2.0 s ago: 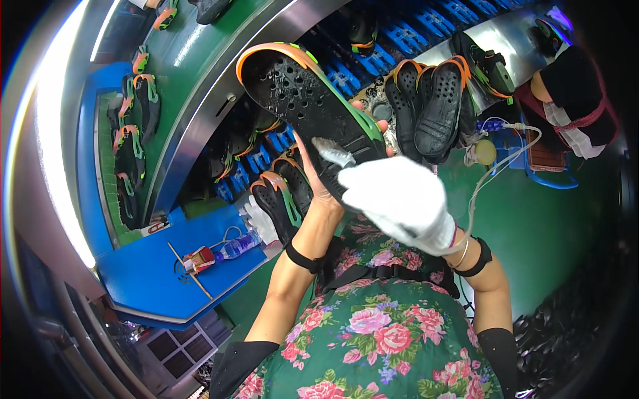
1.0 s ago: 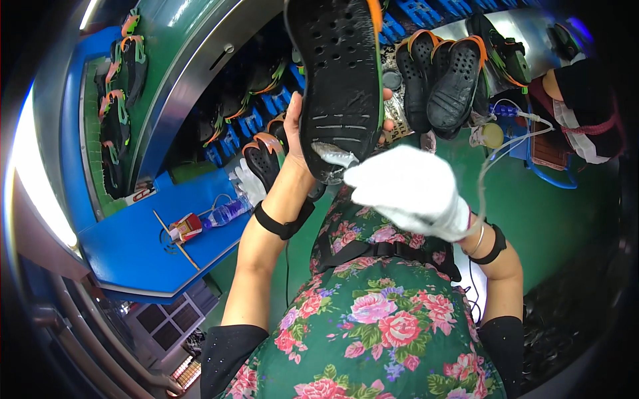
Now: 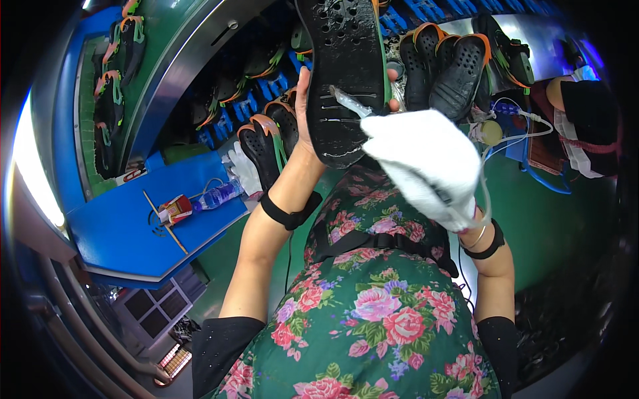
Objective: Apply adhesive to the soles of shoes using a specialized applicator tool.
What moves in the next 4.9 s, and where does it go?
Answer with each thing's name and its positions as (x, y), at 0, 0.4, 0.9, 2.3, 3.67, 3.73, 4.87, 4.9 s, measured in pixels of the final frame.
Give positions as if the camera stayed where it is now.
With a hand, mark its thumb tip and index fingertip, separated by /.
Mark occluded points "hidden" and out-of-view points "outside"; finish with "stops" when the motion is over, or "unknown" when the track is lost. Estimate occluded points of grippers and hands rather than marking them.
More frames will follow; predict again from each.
glue applicator brush with tube: (369, 114) (369, 145) (417, 52) (405, 138) (366, 138) (370, 137) (437, 102) (435, 102)
black clog with orange-green trim: (346, 70) (347, 65) (377, 100) (352, 88) (141, 51) (154, 39) hidden hidden
left hand: (294, 65)/(379, 55) (298, 61)/(384, 48) (338, 89)/(395, 93) (326, 98)/(385, 93) (123, 79)/(158, 29) (135, 73)/(169, 28) unknown
right hand: (389, 157)/(377, 145) (388, 165)/(384, 162) (430, 76)/(418, 59) (445, 149)/(438, 133) (399, 138)/(387, 121) (398, 135)/(385, 120) (449, 113)/(443, 97) (446, 113)/(440, 97)

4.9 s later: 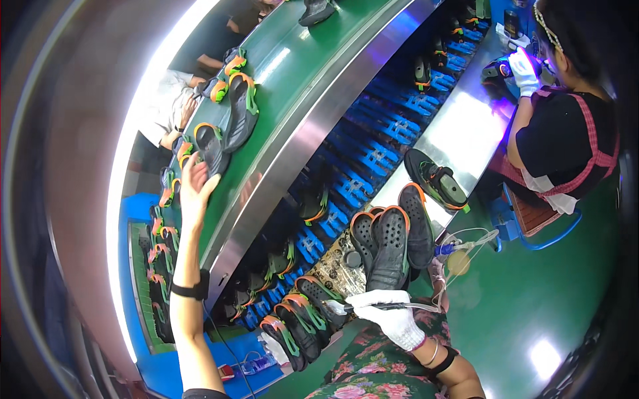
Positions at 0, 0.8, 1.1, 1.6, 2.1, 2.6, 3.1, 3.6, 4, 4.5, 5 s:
glue applicator brush with tube: (349, 307) (338, 316) (344, 313) (333, 319) (286, 339) (288, 343) (270, 332) (277, 327) (266, 332) (270, 345) (273, 334)
black clog with orange-green trim: (211, 149) (203, 166) (229, 121) (203, 231) (292, 349) (317, 353) (301, 337) (312, 335) (309, 326) (303, 320) (301, 323)
left hand: (217, 177)/(195, 153) (211, 197)/(207, 187) (234, 153)/(233, 139) (171, 270)/(171, 273) (259, 310)/(270, 312) (289, 336)/(330, 335) (271, 331)/(292, 313) (284, 331)/(298, 317) (278, 328)/(315, 301) (276, 329)/(311, 302) (276, 323)/(318, 302)
right hand: (361, 310)/(354, 300) (348, 319)/(341, 310) (354, 314)/(347, 306) (342, 321)/(336, 310) (308, 344)/(291, 340) (300, 349)/(295, 337) (289, 345)/(279, 341) (299, 356)/(281, 337) (287, 357)/(270, 345) (286, 361)/(273, 355) (292, 355)/(275, 350)

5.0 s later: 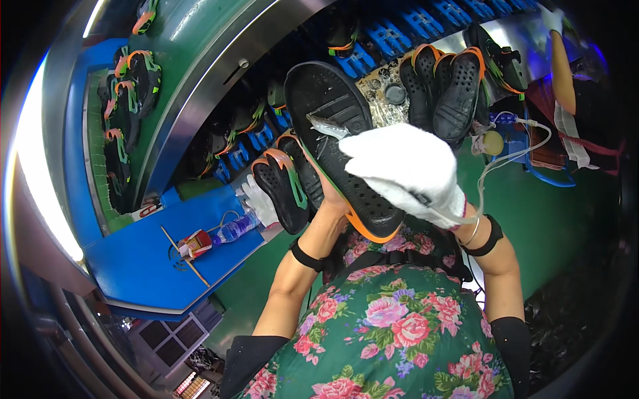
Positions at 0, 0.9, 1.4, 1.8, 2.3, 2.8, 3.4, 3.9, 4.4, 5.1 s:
glue applicator brush with tube: (347, 136) (341, 175) (346, 177) (348, 185) (360, 182) (367, 185) (367, 190) (380, 178) (371, 203) (389, 184)
black clog with orange-green trim: (339, 150) (313, 131) (305, 123) (302, 118) (290, 119) (295, 114) (313, 110) (315, 106) (346, 110) (350, 131)
left hand: (300, 148)/(362, 127) (267, 142)/(347, 131) (260, 133)/(340, 114) (261, 136)/(332, 109) (284, 132)/(323, 108) (302, 131)/(333, 115) (273, 133)/(339, 100) (299, 113)/(344, 103) (272, 103)/(356, 79) (318, 121)/(359, 135)
right hand: (368, 179)/(349, 165) (369, 203)/(356, 193) (366, 212)/(347, 202) (368, 217)/(353, 213) (383, 206)/(377, 201) (391, 211)/(383, 204) (384, 219)/(374, 211) (396, 204)/(391, 197) (391, 231)/(378, 223) (400, 199)/(394, 187)

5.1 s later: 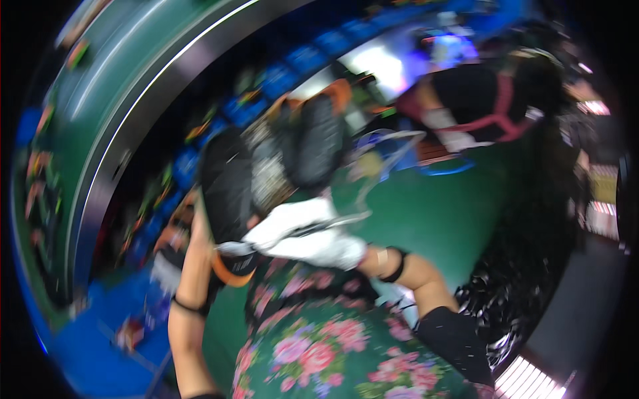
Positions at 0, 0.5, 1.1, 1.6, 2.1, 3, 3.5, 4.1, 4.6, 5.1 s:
glue applicator brush with tube: (255, 246) (252, 220) (235, 229) (213, 200) (208, 221) (210, 250) (214, 253) (227, 295) (220, 258) (221, 279)
black clog with orange-green trim: (228, 199) (233, 191) (216, 212) (240, 215) (226, 210) (177, 200) (172, 211) (177, 206) (215, 186) (228, 177)
left hand: (198, 197)/(236, 201) (226, 202)/(243, 191) (194, 224)/(227, 193) (210, 228)/(247, 205) (201, 222)/(234, 199) (162, 219)/(205, 178) (154, 224)/(203, 181) (147, 227)/(203, 181) (163, 209)/(211, 180) (178, 196)/(205, 182)
right hand: (268, 256)/(259, 249) (268, 238)/(257, 229) (261, 251)/(245, 242) (251, 243)/(227, 234) (241, 240)/(219, 235) (241, 273)/(217, 270) (243, 280)/(225, 274) (254, 296)/(238, 292) (251, 281)/(237, 281) (249, 285)/(236, 284)

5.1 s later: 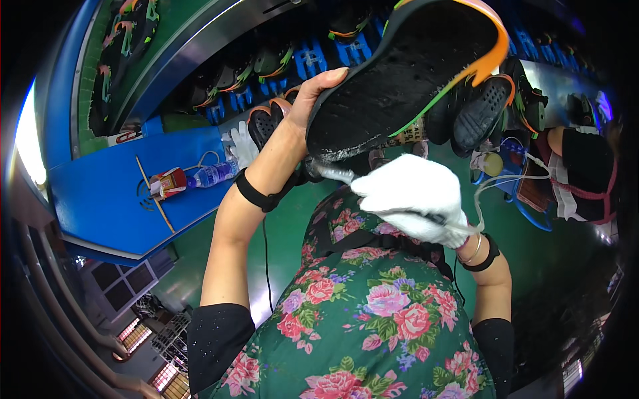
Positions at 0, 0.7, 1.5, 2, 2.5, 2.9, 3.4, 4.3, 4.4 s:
glue applicator brush with tube: (354, 180) (391, 131) (408, 130) (464, 126) (402, 111) (403, 108) (451, 93) (458, 104) (454, 104)
black clog with orange-green trim: (404, 85) (338, 98) hidden hidden hidden hidden hidden hidden hidden
black clog with orange-green trim: hidden hidden hidden outside (344, 141) (372, 135) (409, 112) (396, 118) (394, 119)
left hand: (338, 69)/(373, 74) (279, 106)/(359, 99) outside outside (330, 78)/(342, 82) (339, 101)/(393, 113) (358, 75)/(407, 72) (368, 89)/(411, 88) (364, 90)/(407, 88)
right hand: (380, 203)/(373, 195) (422, 143)/(418, 131) (423, 137)/(416, 122) (478, 140)/(475, 121) (421, 132)/(423, 102) (431, 122)/(430, 93) (467, 130)/(470, 113) (420, 163)/(421, 139) (418, 165)/(419, 142)

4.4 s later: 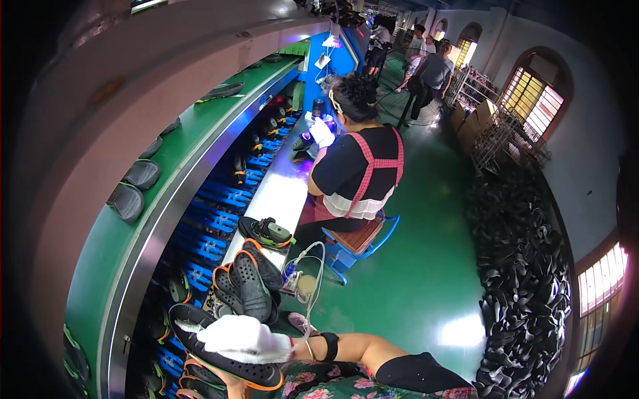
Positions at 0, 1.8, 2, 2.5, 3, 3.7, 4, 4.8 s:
glue applicator brush with tube: (204, 332) (213, 372) (211, 368) (218, 378) (222, 372) (223, 374) (218, 379) (220, 367)
black clog with orange-green trim: (222, 349) (184, 353) (181, 355) (174, 351) (171, 352) (166, 348) (171, 342) (169, 344)
left hand: (194, 352)/(210, 328) (163, 370)/(202, 343) (158, 373)/(195, 342) (153, 373)/(188, 339) (150, 376)/(184, 341) (151, 355)/(181, 339) (144, 365)/(180, 330) (153, 350)/(179, 334)
right hand: (224, 367)/(211, 361) (237, 383)/(223, 383) (237, 376)/(222, 376) (242, 382)/(231, 384) (244, 377)/(232, 376) (245, 377)/(232, 375) (241, 388)/(228, 390) (241, 376)/(229, 374)

